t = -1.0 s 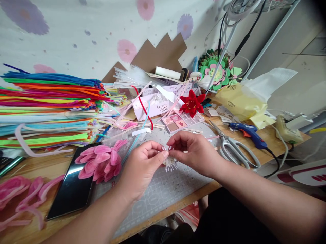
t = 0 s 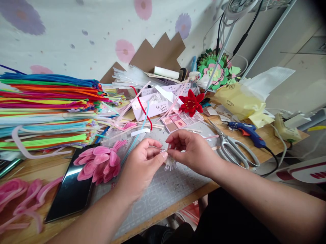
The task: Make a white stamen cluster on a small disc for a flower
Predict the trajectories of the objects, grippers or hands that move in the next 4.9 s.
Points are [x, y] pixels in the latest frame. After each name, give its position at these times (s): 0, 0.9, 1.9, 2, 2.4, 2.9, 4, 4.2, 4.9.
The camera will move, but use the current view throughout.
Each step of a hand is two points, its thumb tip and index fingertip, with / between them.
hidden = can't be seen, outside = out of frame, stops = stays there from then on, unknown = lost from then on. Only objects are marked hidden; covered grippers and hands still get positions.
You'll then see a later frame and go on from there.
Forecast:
white stamen cluster: [170, 161] [167, 157] [166, 155] [164, 155] [163, 158] [165, 155] [167, 155] [168, 159] [168, 160]
left hand: [166, 152]/[161, 148] [167, 151]/[161, 149] [168, 153]/[166, 156] [166, 152]/[163, 157] [166, 152]/[165, 155] [164, 149]/[161, 150] [169, 153]/[166, 150] [167, 153]/[165, 154] [164, 150]/[163, 155]

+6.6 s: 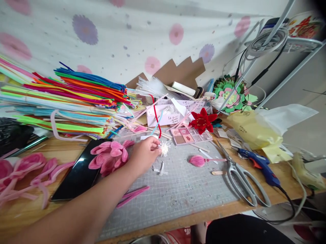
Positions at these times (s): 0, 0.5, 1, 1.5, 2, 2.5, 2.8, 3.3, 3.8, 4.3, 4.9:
thin white stem: hidden hidden hidden [172, 161] [169, 164] [170, 154] [170, 163] [175, 187] stops
small white paper scrap: [162, 167] [161, 168] [168, 162] [175, 155] [175, 157] [182, 163] stops
left hand: [159, 150]/[160, 146] [165, 179]/[156, 175] [161, 165]/[160, 171] [170, 162]/[168, 169] [169, 161]/[167, 168] [166, 153]/[164, 160] [170, 161]/[167, 168] [167, 170]/[165, 175] [176, 181]/[180, 181] outside/[191, 241] [173, 169]/[175, 169]

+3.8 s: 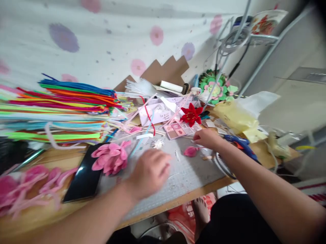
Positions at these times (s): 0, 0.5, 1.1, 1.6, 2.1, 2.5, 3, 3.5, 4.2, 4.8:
gray-handled scissors: [220, 161] [220, 161] [220, 161] [220, 161] [219, 150] [238, 145] [192, 201] [193, 197] [190, 197] [222, 210]
white paper strip: hidden hidden hidden [182, 149] [163, 144] [162, 146] [164, 147] [164, 147] [166, 149] [184, 150]
left hand: [170, 168]/[173, 168] [190, 215]/[186, 211] [166, 159]/[168, 159] [190, 154]/[184, 159] [170, 149]/[164, 152] [166, 147]/[165, 155] [168, 149]/[167, 157] [167, 149]/[166, 156] [169, 153]/[168, 161] [191, 154]/[188, 163]
right hand: [196, 142]/[194, 142] [195, 143]/[194, 144] [198, 130]/[197, 129] [184, 143]/[188, 138] [222, 159]/[221, 150] [239, 157]/[239, 141] [194, 242]/[183, 202] [199, 229]/[182, 192] [193, 223]/[178, 200] outside/[198, 206]

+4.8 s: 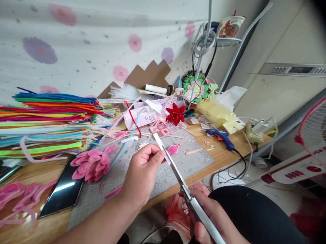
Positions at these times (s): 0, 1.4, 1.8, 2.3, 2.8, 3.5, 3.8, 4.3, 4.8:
gray-handled scissors: [188, 197] [205, 187] [216, 150] [199, 144] [197, 148] stops
blue hot glue gun: [222, 136] [222, 136] [222, 136] [222, 136] [223, 131] [167, 150] [164, 149] [166, 148] [191, 137]
white paper strip: [161, 148] [184, 159] [157, 147] [154, 150] [150, 153] [140, 150] [141, 152] [141, 151] [143, 150]
left hand: [165, 150]/[163, 159] [187, 159]/[183, 169] [163, 148]/[159, 154] [151, 153]/[147, 157] [150, 153]/[149, 154] [139, 150]/[141, 154] [140, 151]/[141, 156] [138, 151]/[138, 154] [139, 149]/[139, 152]
right hand: [194, 231]/[176, 199] [204, 215]/[187, 196] [204, 151]/[205, 152] [203, 150]/[204, 146] [223, 132]/[224, 132] [174, 152]/[177, 162] [170, 152]/[177, 163] [171, 152]/[176, 164] [193, 143]/[200, 153]

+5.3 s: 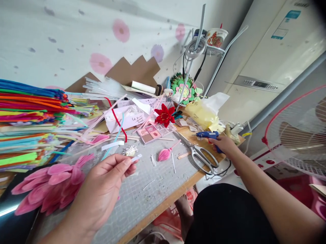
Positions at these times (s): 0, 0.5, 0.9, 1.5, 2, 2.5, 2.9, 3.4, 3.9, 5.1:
blue hot glue gun: [211, 137] [204, 145] stops
white paper strip: [136, 159] [136, 157] [137, 158] [139, 160] [140, 165] [146, 175] [147, 176] [146, 175] [144, 174] [145, 172]
thin white stem: [149, 184] [150, 186] [148, 176] [146, 159] [146, 169] [151, 179] [152, 181] [151, 183] [147, 184] [146, 177]
left hand: [135, 158]/[133, 161] [135, 158]/[133, 162] [134, 159]/[134, 163] [135, 161]/[136, 164] [136, 165]/[135, 169] [141, 171]/[141, 177] [142, 172]/[142, 177] [141, 171]/[141, 176] [141, 171]/[142, 176] [142, 173]/[144, 179]
right hand: [208, 138]/[214, 143] [154, 185]/[149, 185] [148, 173]/[152, 173] [144, 162]/[151, 155] [156, 156]/[155, 159] [146, 172]/[152, 173] [152, 168]/[152, 177] [146, 180]/[148, 176] [141, 180]/[145, 176] [149, 170]/[147, 173]

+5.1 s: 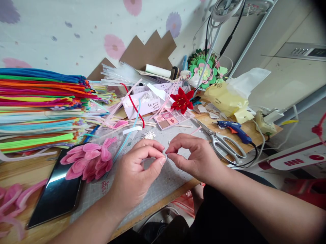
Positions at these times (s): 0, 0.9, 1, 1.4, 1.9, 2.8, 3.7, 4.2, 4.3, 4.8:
left hand: [162, 156]/[165, 162] [160, 153]/[162, 158] [161, 154]/[163, 159] [160, 154]/[162, 158] [158, 151]/[159, 156] [160, 156]/[164, 163] [160, 156]/[163, 162] [162, 158]/[162, 159] [162, 157]/[162, 159] [165, 157]/[163, 158]
right hand: [170, 154]/[168, 157] [165, 154]/[169, 154] [165, 155]/[170, 155] [171, 146]/[173, 155] [196, 136]/[198, 134] [162, 157]/[169, 156] [170, 155]/[172, 157] [168, 159]/[173, 159] [166, 159]/[173, 159] [159, 165]/[173, 157]

